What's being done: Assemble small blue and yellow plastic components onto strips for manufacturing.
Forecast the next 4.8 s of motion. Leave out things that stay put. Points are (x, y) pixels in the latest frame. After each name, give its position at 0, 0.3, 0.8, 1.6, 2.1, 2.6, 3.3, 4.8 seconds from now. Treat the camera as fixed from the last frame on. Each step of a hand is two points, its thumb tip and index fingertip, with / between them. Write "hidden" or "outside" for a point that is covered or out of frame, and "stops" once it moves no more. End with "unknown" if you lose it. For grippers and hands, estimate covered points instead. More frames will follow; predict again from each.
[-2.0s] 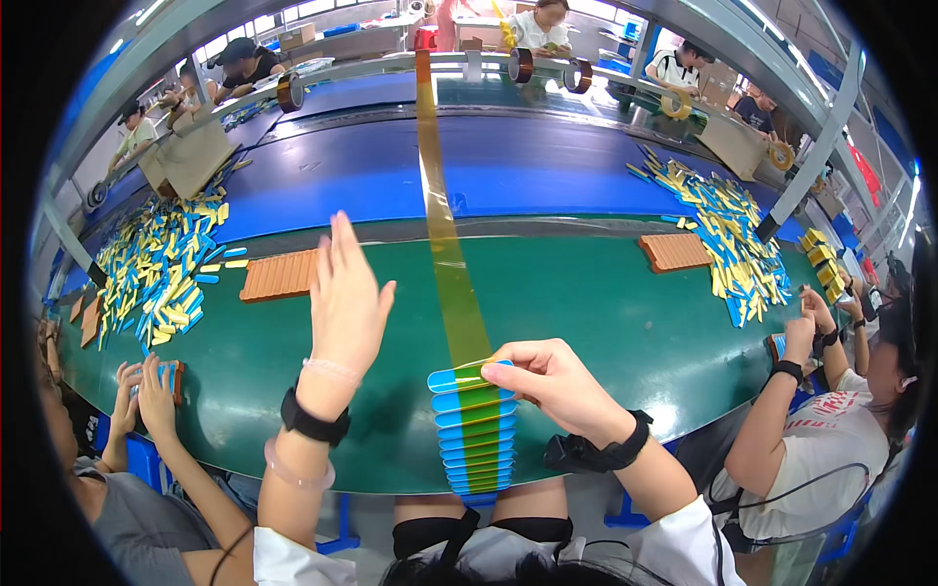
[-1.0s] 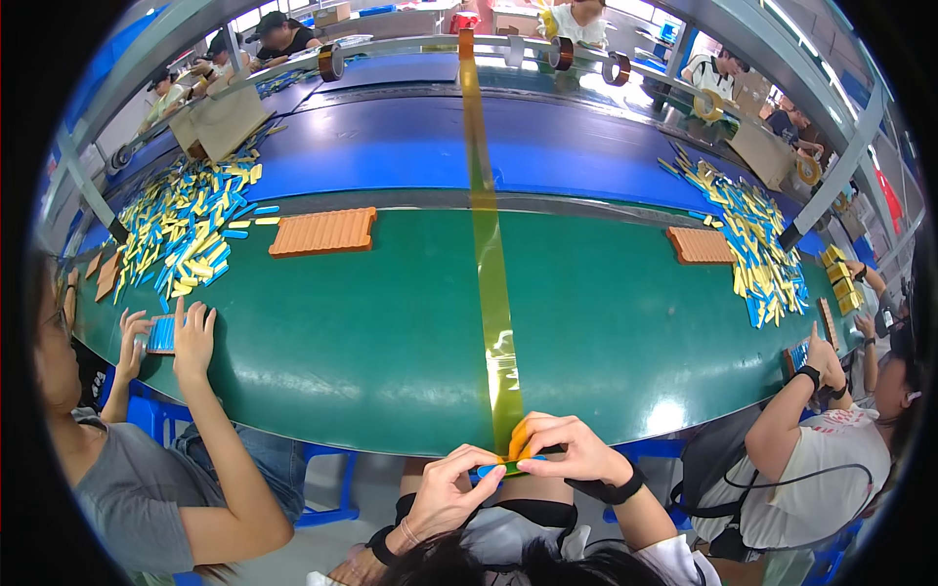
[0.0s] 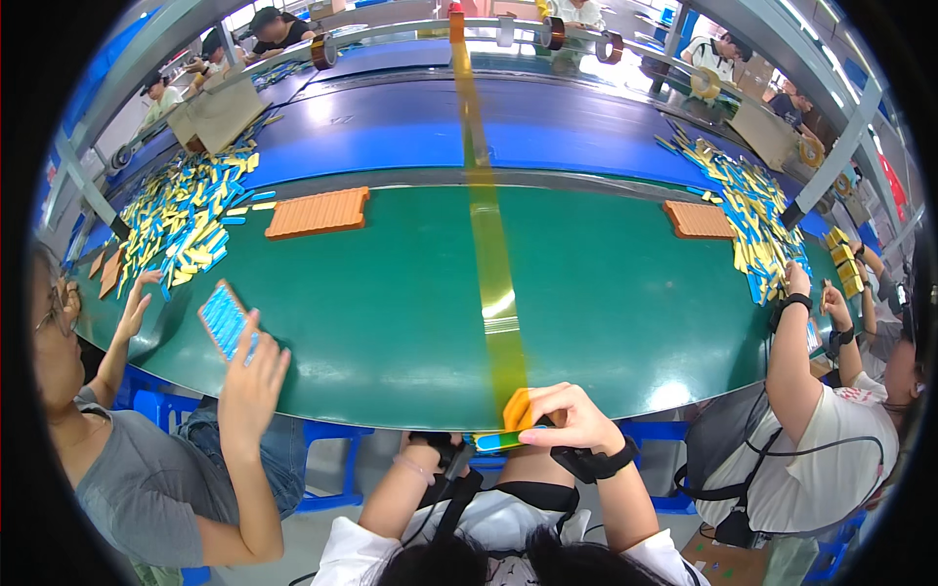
amber tape strip with blue pieces: (507, 439) (517, 438) (537, 448) (521, 449) (525, 426) (524, 419) (515, 361) (515, 354)
orange grooved tray: (229, 322) (229, 322) (229, 322) (479, 370) (512, 344) stops
small yellow-orange plastic piece: (516, 407) (524, 407) (547, 421) hidden hidden hidden hidden (507, 202)
left hand: (486, 444)/(488, 438) (487, 437)/(486, 432) (405, 435)/(399, 414) (484, 457)/(462, 425) (501, 444)/(484, 407) (488, 441)/(493, 423) (486, 451)/(493, 444) (501, 190)/(495, 197)
right hand: (522, 441)/(526, 439) (531, 441)/(533, 437) (548, 440)/(547, 440) (541, 436)/(550, 424) (547, 426)/(569, 423) (546, 430)/(569, 424) (555, 397)/(571, 386) (504, 247)/(521, 228)

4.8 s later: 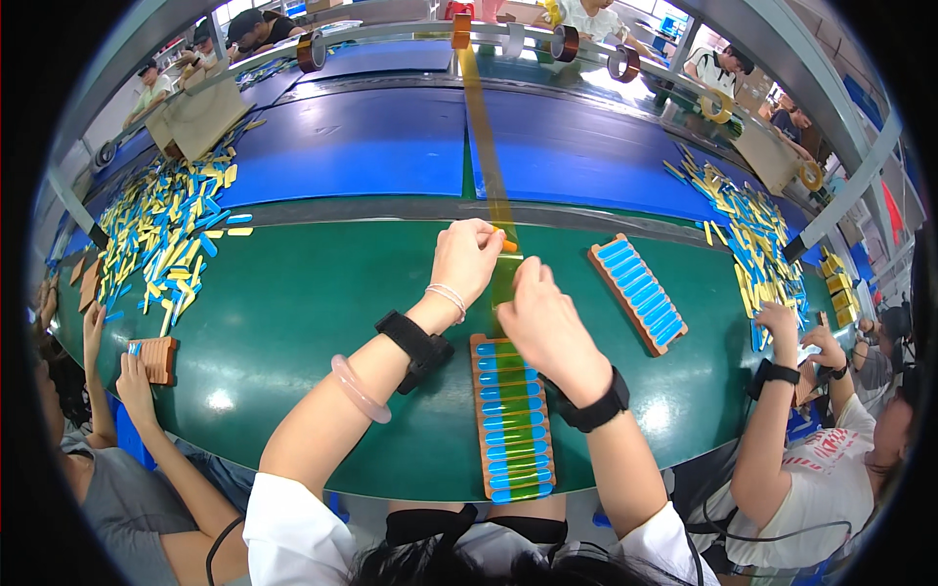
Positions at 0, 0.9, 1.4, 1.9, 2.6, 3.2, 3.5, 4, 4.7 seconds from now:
amber tape strip with blue pieces: (513, 418) (581, 404) (495, 422) (449, 425) (452, 425) (516, 528) (517, 532) (518, 493) (514, 469)
orange grooved tray: (511, 416) (442, 341) (317, 242) stops
orange grooved tray: (638, 293) (638, 293) (638, 293) (623, 344) (494, 398) (494, 398) (491, 406) (508, 432) (509, 431)
small yellow-orange plastic piece: (507, 245) (491, 295) (478, 335) hidden hidden (525, 512) hidden hidden hidden
left hand: (502, 232)/(494, 237) (396, 349)/(442, 306) (477, 342)/(491, 335) (419, 341)/(427, 348) (435, 346)/(428, 358) (489, 518)/(481, 498) (482, 482)/(459, 440) (498, 519)/(472, 474) (482, 521)/(520, 510)
right hand: (505, 303)/(525, 281) (622, 347)/(595, 333) (593, 364)/(603, 318) (625, 414)/(678, 360) (491, 377)/(494, 363) (531, 528)/(528, 520) (529, 523)/(532, 515) (537, 504)/(563, 494) (539, 507)/(562, 494)

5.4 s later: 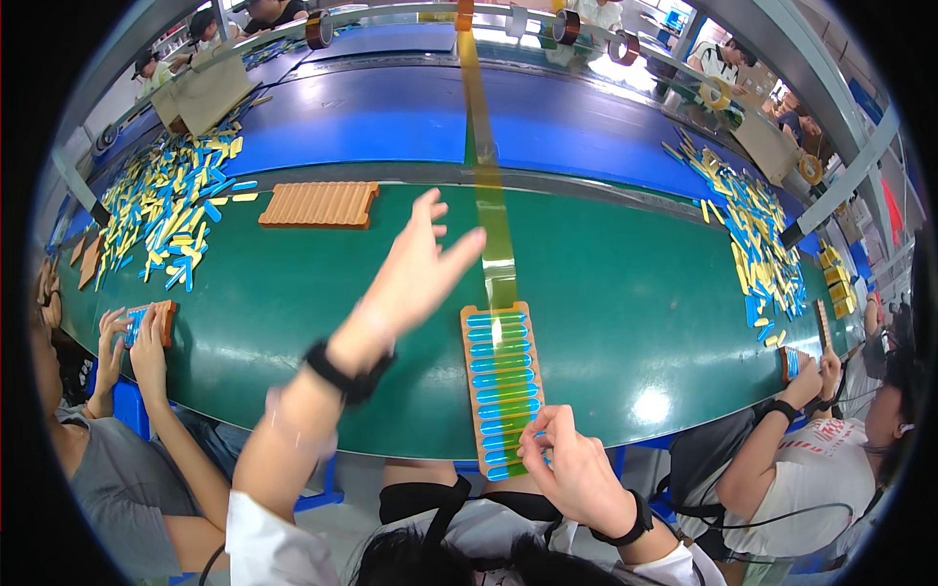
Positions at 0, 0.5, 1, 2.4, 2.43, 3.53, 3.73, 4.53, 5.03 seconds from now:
amber tape strip with blue pieces: (507, 396) (506, 397) (502, 394) (588, 389) (587, 390) (559, 388) (576, 391) (515, 390) (509, 389)
small yellow-orange plastic piece: hidden (493, 217) (478, 145) (613, 316) (613, 317) (585, 315) (604, 318) (511, 328) (497, 231)
left hand: (476, 234)/(445, 200) (483, 206)/(482, 213) (463, 120)/(494, 133) (479, 349)/(486, 335) (478, 352)/(486, 337) (488, 381)/(495, 348) (485, 384)/(498, 344) (544, 466)/(519, 395) (547, 452)/(522, 375)
right hand: (525, 448)/(543, 428) (505, 363)/(518, 341) (568, 292)/(572, 265) (609, 337)/(599, 336) (607, 336)/(596, 336) (585, 326)/(571, 339) (609, 323)/(597, 337) (507, 340)/(517, 334) (490, 218)/(489, 236)

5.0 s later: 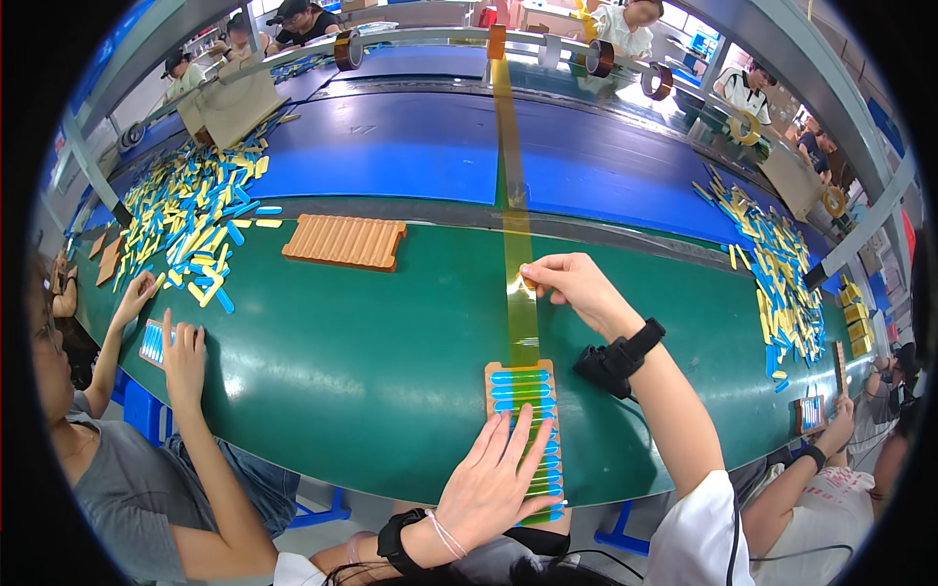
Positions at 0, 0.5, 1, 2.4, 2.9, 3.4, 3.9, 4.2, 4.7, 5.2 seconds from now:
amber tape strip with blue pieces: (529, 437) (528, 438) (525, 440) (522, 437) (471, 444) (438, 440) (459, 442) (459, 442) (518, 448) (517, 547)
orange grooved tray: (158, 344) (158, 344) (158, 344) (158, 344) (158, 344) (158, 344) (158, 344) (382, 339) (422, 374) (457, 399)
orange grooved tray: (522, 437) (522, 437) (522, 437) (522, 437) (522, 437) (525, 434) (732, 362) stops
small yellow-orange plastic piece: (529, 281) (525, 278) (520, 284) (530, 208) hidden hidden hidden hidden hidden hidden
left hand: (561, 501)/(544, 428) (553, 484)/(530, 414) (536, 462)/(532, 408) (523, 404)/(532, 359) (452, 392)/(478, 357) (403, 424)/(413, 391) (375, 419)/(342, 378) (370, 412)/(350, 375) (416, 450)/(400, 412) (443, 470)/(423, 425)
right hand: (523, 268)/(522, 284) (530, 275)/(530, 286) (518, 277)/(520, 288) (549, 194)/(539, 222) (568, 209)/(586, 220) (504, 432)/(545, 348) (724, 367)/(717, 338) (517, 381)/(542, 370) (550, 387)/(534, 389) (526, 550)/(523, 542)

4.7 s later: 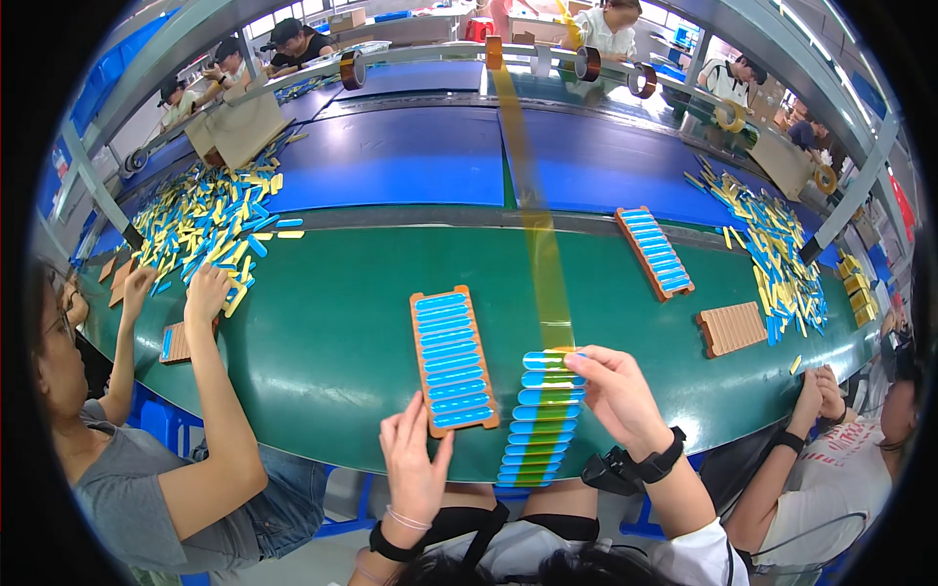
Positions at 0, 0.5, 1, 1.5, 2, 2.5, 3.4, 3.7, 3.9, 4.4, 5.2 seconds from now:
amber tape strip with blue pieces: (545, 416) (549, 524) (554, 506) (551, 476) (551, 436) (558, 427) (562, 421) (657, 388) (654, 392) (563, 413) (493, 429)
orange grooved tray: (451, 360) (484, 379) (549, 429) (555, 421) (555, 421) (555, 421) (555, 421) (555, 421) (551, 419) (360, 273) (368, 270)
orange grooved tray: (654, 252) (654, 252) (654, 252) (654, 252) (654, 252) (654, 252) (654, 252) (654, 252) (654, 252) (654, 252) (645, 272)
small yellow-orange plastic piece: hidden hidden hidden hidden hidden hidden (565, 246) hidden hidden hidden (480, 368)
left hand: (447, 437)/(431, 401) (474, 454)/(453, 410) (528, 519)/(514, 471) (520, 507)/(533, 470) (519, 510)/(565, 504) (550, 311)/(523, 274) (564, 225)/(577, 242) (514, 275)/(540, 237) (546, 426)/(582, 413) (366, 273)/(379, 233) (483, 377)/(493, 367)
right hand: (569, 360)/(554, 364) (558, 526)/(555, 518) (573, 507)/(589, 494) (571, 497)/(594, 493) (610, 469)/(628, 461) (573, 478)/(587, 464) (577, 342)/(575, 326) (695, 338)/(660, 323) (689, 346)/(657, 332) (582, 381)/(563, 365) (641, 320)/(687, 277)

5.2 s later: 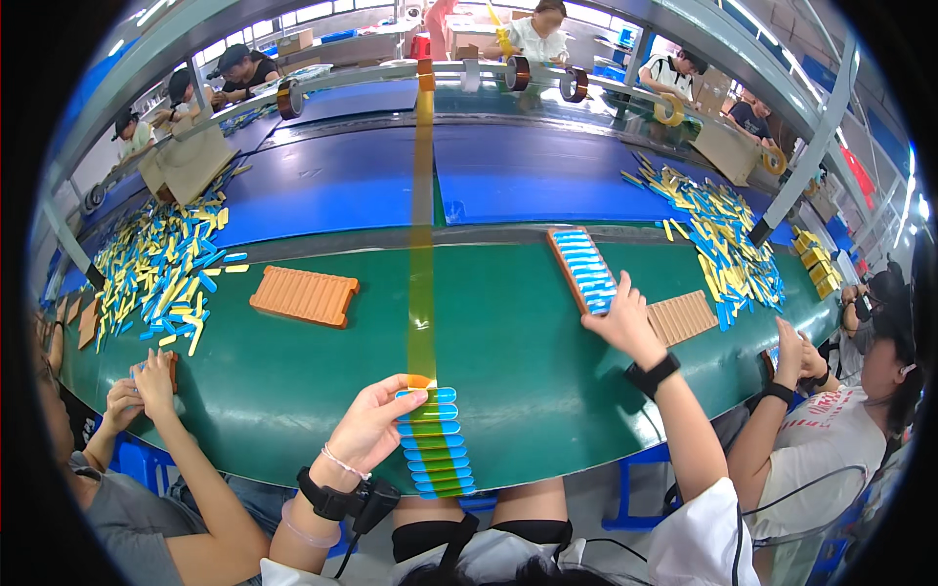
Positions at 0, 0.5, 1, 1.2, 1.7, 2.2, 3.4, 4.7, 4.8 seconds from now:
amber tape strip with blue pieces: (435, 439) (428, 438) (482, 440) (511, 523) (523, 528) (514, 484) (503, 436) stops
orange grooved tray: (583, 272) (495, 400) (480, 396) (480, 396) (487, 416) (502, 428) stops
small yellow-orange plastic piece: (418, 381) hidden hidden hidden hidden hidden hidden (481, 280) (482, 287)
left hand: (421, 389)/(431, 380) (402, 386)/(420, 385) (476, 416)/(470, 421) (507, 530)/(498, 528) (479, 495)/(458, 459) (497, 520)/(476, 481) (491, 521)/(527, 500) (474, 268)/(478, 274) (473, 278)/(477, 284)
right hand: (585, 320)/(629, 273) (480, 478)/(551, 417) (487, 410)/(491, 418) (518, 527)/(515, 521) (528, 516)/(538, 502) (537, 504)/(559, 491) (533, 485)/(547, 465) (513, 447)/(525, 425) (495, 400)/(509, 371)

